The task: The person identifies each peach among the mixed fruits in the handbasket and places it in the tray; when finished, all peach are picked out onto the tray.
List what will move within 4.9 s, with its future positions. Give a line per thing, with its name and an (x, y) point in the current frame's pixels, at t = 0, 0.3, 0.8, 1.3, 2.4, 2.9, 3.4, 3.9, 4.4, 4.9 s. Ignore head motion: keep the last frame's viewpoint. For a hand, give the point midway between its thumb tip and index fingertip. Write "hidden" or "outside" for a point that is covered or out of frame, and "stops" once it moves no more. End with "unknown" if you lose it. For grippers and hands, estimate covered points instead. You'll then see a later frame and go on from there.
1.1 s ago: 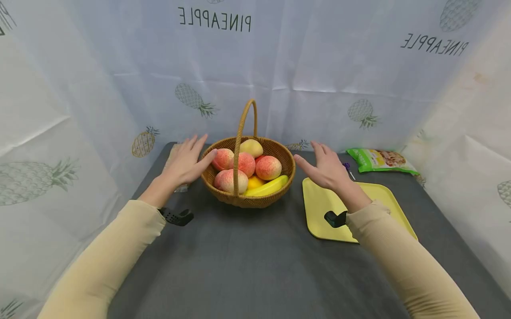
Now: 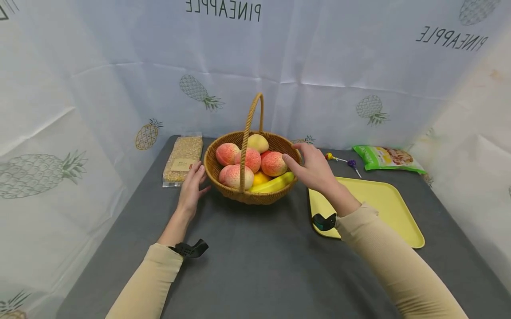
pink and yellow peach: (274, 164) (274, 164) (274, 163) (274, 164) (276, 159) (277, 159) (278, 159) (283, 157) (291, 155) (310, 152)
right hand: (289, 151) (287, 151) (278, 157) (274, 164) (276, 158) (276, 158) (278, 157) (283, 155) (292, 152) (311, 146)

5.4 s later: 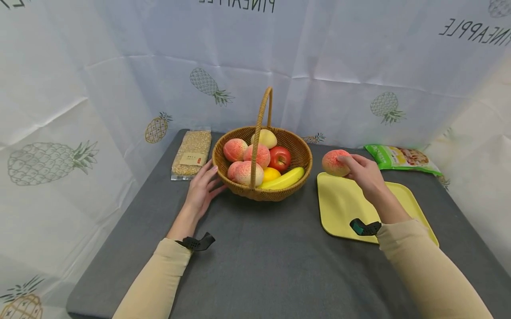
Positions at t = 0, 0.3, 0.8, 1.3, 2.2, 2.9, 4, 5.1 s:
pink and yellow peach: (337, 163) (341, 172) (341, 181) stops
right hand: (342, 155) (347, 164) (349, 173) (345, 174) (350, 168) (352, 151) (313, 147) (272, 152)

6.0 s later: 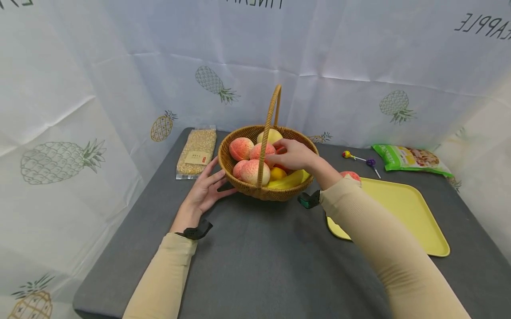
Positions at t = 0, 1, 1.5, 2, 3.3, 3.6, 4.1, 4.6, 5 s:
reddish-pink peach: (263, 155) (270, 152) (284, 149) (299, 151) (352, 164) (361, 169) (381, 176) (381, 186) (382, 189)
right hand: (269, 153) (269, 148) (282, 144) (299, 145) (358, 157) (367, 162) (389, 170) (389, 181) (388, 183)

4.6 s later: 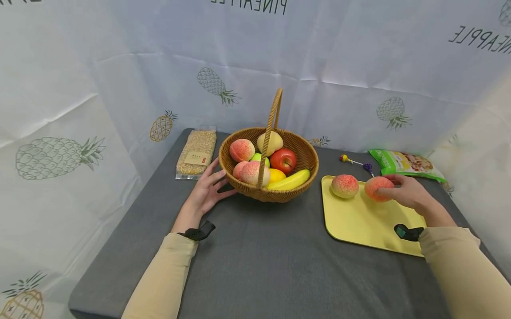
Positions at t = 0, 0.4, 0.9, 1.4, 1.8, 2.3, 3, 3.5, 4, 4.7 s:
right hand: (386, 184) (385, 187) (382, 186) (381, 189) (380, 191) (378, 176) (335, 152) (302, 154) (278, 165) (259, 171)

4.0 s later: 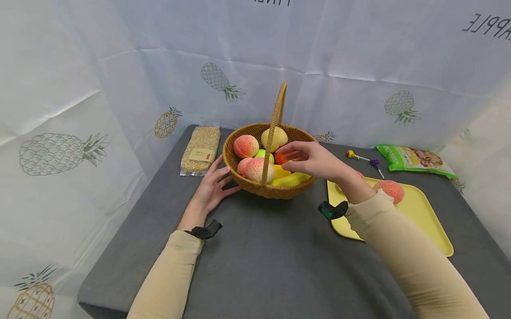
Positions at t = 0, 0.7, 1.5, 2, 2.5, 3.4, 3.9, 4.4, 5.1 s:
pink and pale cream peach: (259, 171) (259, 171) (259, 170) (264, 167) (276, 162) (311, 153) (340, 155) (369, 159) (401, 167)
right hand: (281, 161) (262, 168) (259, 168) (263, 163) (275, 157) (310, 148) (340, 149) (370, 154) (405, 158)

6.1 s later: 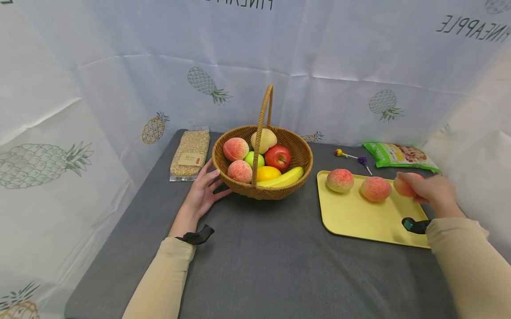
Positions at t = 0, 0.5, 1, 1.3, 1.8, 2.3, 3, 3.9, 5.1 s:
right hand: (417, 184) (413, 192) (407, 190) (407, 188) (410, 189) (412, 189) (416, 167) (343, 148) (285, 135)

